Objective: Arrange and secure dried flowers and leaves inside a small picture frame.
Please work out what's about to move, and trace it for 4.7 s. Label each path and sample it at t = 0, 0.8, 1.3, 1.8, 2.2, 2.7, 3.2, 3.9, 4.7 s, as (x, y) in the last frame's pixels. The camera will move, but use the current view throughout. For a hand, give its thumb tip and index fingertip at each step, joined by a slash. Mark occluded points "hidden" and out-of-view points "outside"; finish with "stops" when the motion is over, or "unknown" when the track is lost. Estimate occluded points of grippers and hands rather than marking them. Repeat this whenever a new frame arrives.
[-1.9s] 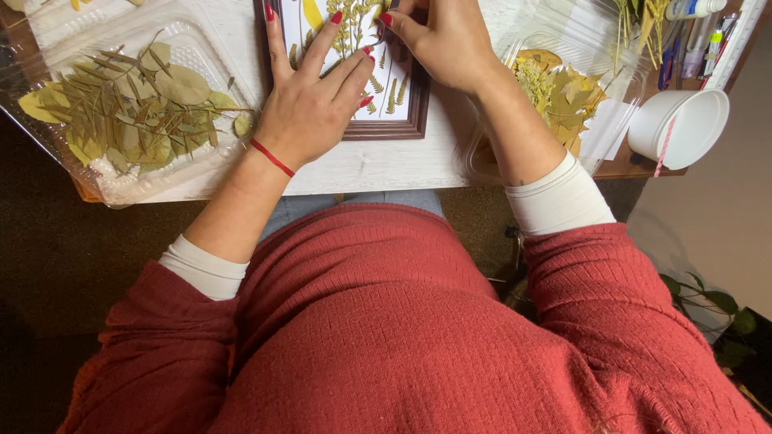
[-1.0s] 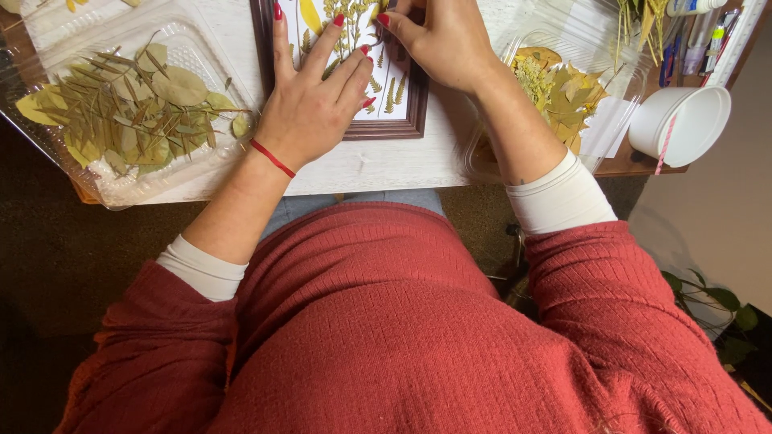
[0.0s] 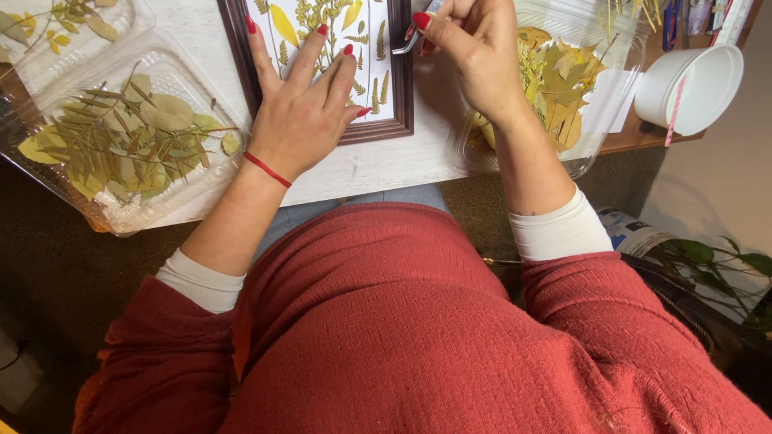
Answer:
metal tweezers: (417, 28) (438, 28) (464, 15) (484, 3) (478, 10) (477, 9) (444, 8) (423, 17) (379, 14)
left hand: (354, 110)/(344, 64) (350, 106)/(344, 57) (352, 96)/(338, 39) (315, 80)/(316, 69) (328, 110)/(312, 73) (373, 117)/(363, 42) (384, 123)/(375, 49) (377, 122)/(367, 57) (383, 119)/(372, 54)
right hand: (428, 21)/(431, 36) (416, 38)/(429, 29) (417, 34)/(426, 20) (465, 1)/(452, 5) outside outside/(468, 2) (435, 7)/(436, 7) (418, 4)/outside outside

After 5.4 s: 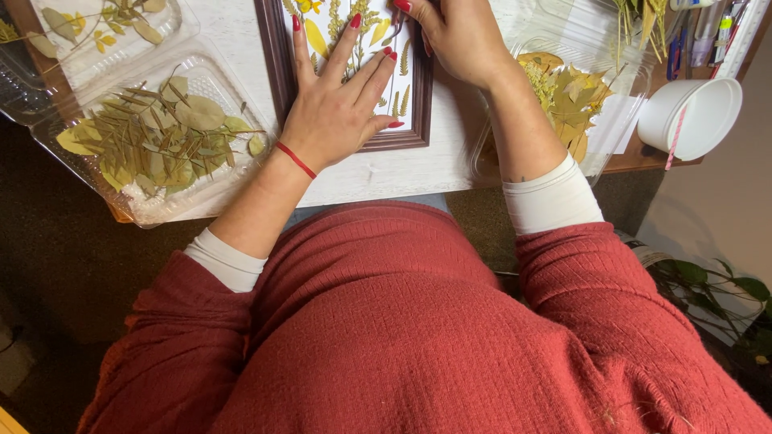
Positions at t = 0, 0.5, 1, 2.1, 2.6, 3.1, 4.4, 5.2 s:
metal tweezers: (401, 17) hidden hidden hidden (440, 7) stops
small white tape roll: hidden hidden hidden hidden hidden hidden (361, 154) (338, 171)
left hand: (396, 122)/(385, 60) (395, 121)/(382, 58) (396, 119)/(383, 59) (221, 78)/(211, 53) (219, 84)/(206, 55) (221, 66)/(207, 33) (364, 180)/(345, 158) (348, 195)/(341, 148)

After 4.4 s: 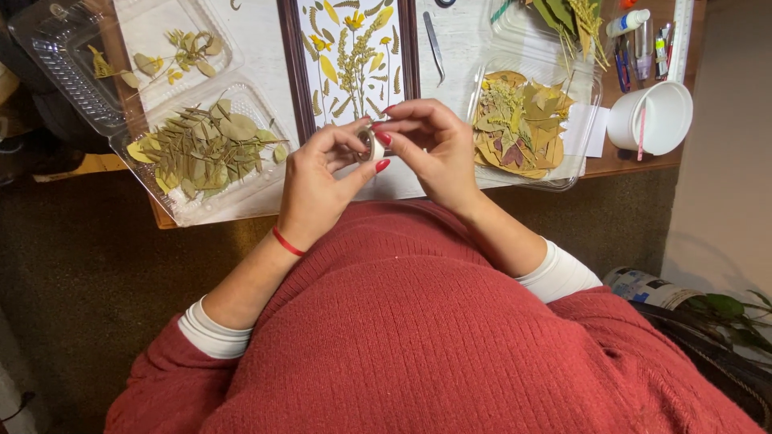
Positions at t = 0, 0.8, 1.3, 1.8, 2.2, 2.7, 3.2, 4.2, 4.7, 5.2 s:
small white tape roll: (374, 145) (357, 155) (332, 155) (308, 150) (334, 159) (352, 176) (360, 190) outside outside outside
black and blue scissors: (444, 2) hidden hidden hidden (413, 156) (401, 177) (391, 186) outside outside outside
left hand: (377, 164)/(362, 147) (365, 174)/(359, 136) (341, 173)/(332, 138) (320, 168)/(306, 132) (342, 183)/(336, 144) (356, 198)/(358, 160) (361, 206)/(367, 173) (323, 26)/outside unknown
right hand: (390, 137)/(393, 115) (437, 59)/(432, 44) unknown

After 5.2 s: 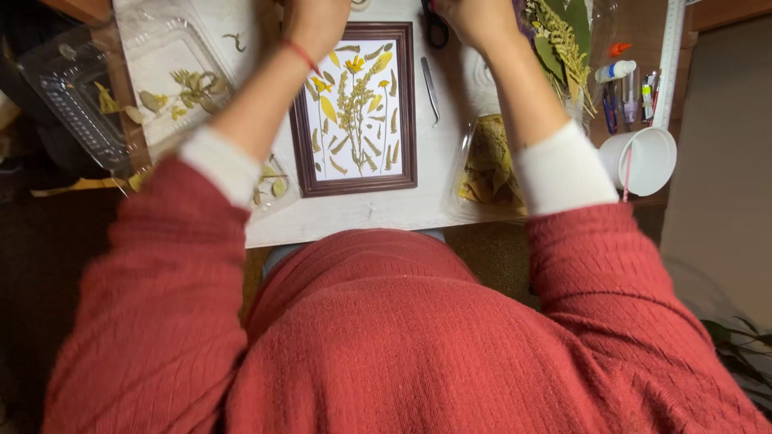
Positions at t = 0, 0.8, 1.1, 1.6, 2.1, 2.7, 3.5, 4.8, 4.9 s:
left hand: outside/(344, 2) (350, 169)/(353, 127) (348, 174)/(350, 134) (349, 173)/(350, 134) (331, 169)/(351, 137) (348, 207)/(360, 140) (306, 189)/(336, 140) (319, 194)/(347, 150) (319, 195)/(347, 149)

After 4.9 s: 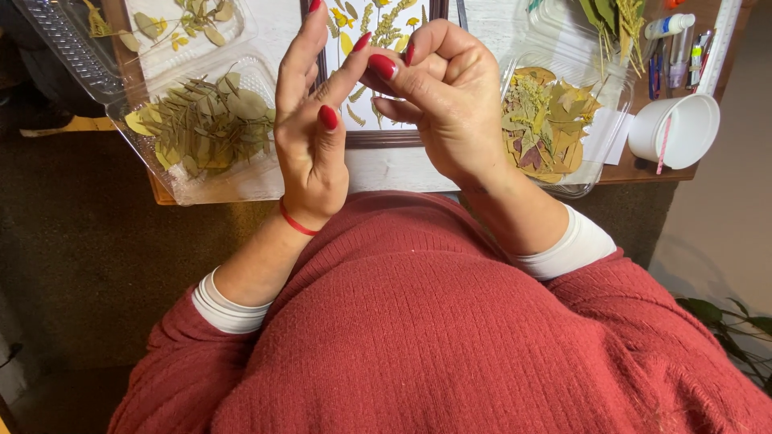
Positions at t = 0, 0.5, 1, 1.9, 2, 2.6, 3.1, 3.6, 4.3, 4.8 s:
small piece of tape: hidden hidden hidden (356, 61) (355, 60) (353, 74) (359, 90) (359, 110) (360, 115) (363, 121)
left hand: (330, 109)/(363, 59) (324, 109)/(362, 59) (326, 111)/(362, 67) (320, 99)/(352, 66) (321, 100)/(352, 66) (345, 97)/(354, 76) (350, 101)/(362, 78) (343, 114)/(362, 113) (348, 122)/(366, 117) (353, 129)/(365, 123)
right hand: (397, 62)/(412, 58) (393, 63)/(407, 61) (393, 64)/(407, 61) (370, 72)/(412, 19) (369, 72)/(415, 1) (370, 76)/(404, 14) (370, 86)/(376, 40) (375, 116)/(369, 72) (374, 124)/(373, 84) (375, 126)/(388, 89)

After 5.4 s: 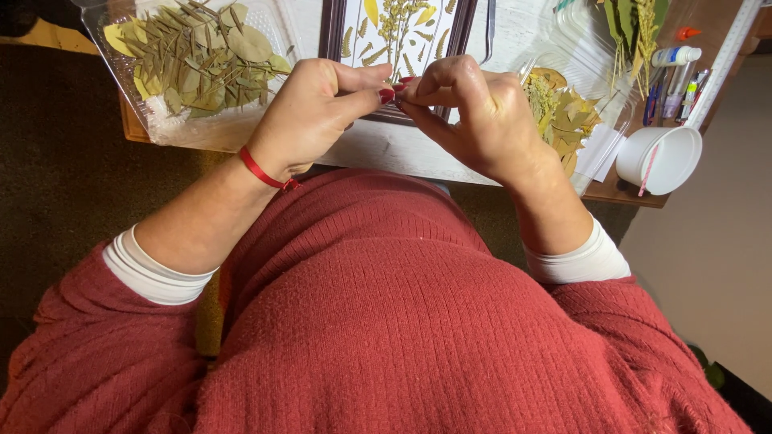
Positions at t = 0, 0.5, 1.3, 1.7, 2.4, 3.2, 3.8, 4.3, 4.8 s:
small piece of tape: (394, 93) (393, 94) (392, 95) (392, 91) (398, 80) (409, 65) (430, 75) (429, 90) (416, 106)
left hand: (378, 96)/(397, 89) (379, 101)/(393, 98) (382, 101)/(394, 90) (380, 95)/(393, 92) (384, 87)/(399, 79) (386, 73)/(402, 63) (411, 95)/(429, 80) (397, 101)/(424, 92) (397, 110)/(416, 104)
right hand: (405, 104)/(435, 78) (407, 105)/(443, 84) (409, 103)/(445, 86) (407, 101)/(444, 84) (413, 83)/(457, 76) (435, 83)/(462, 44) (456, 84)/(469, 62) (450, 97)/(483, 68) (435, 112)/(462, 57)

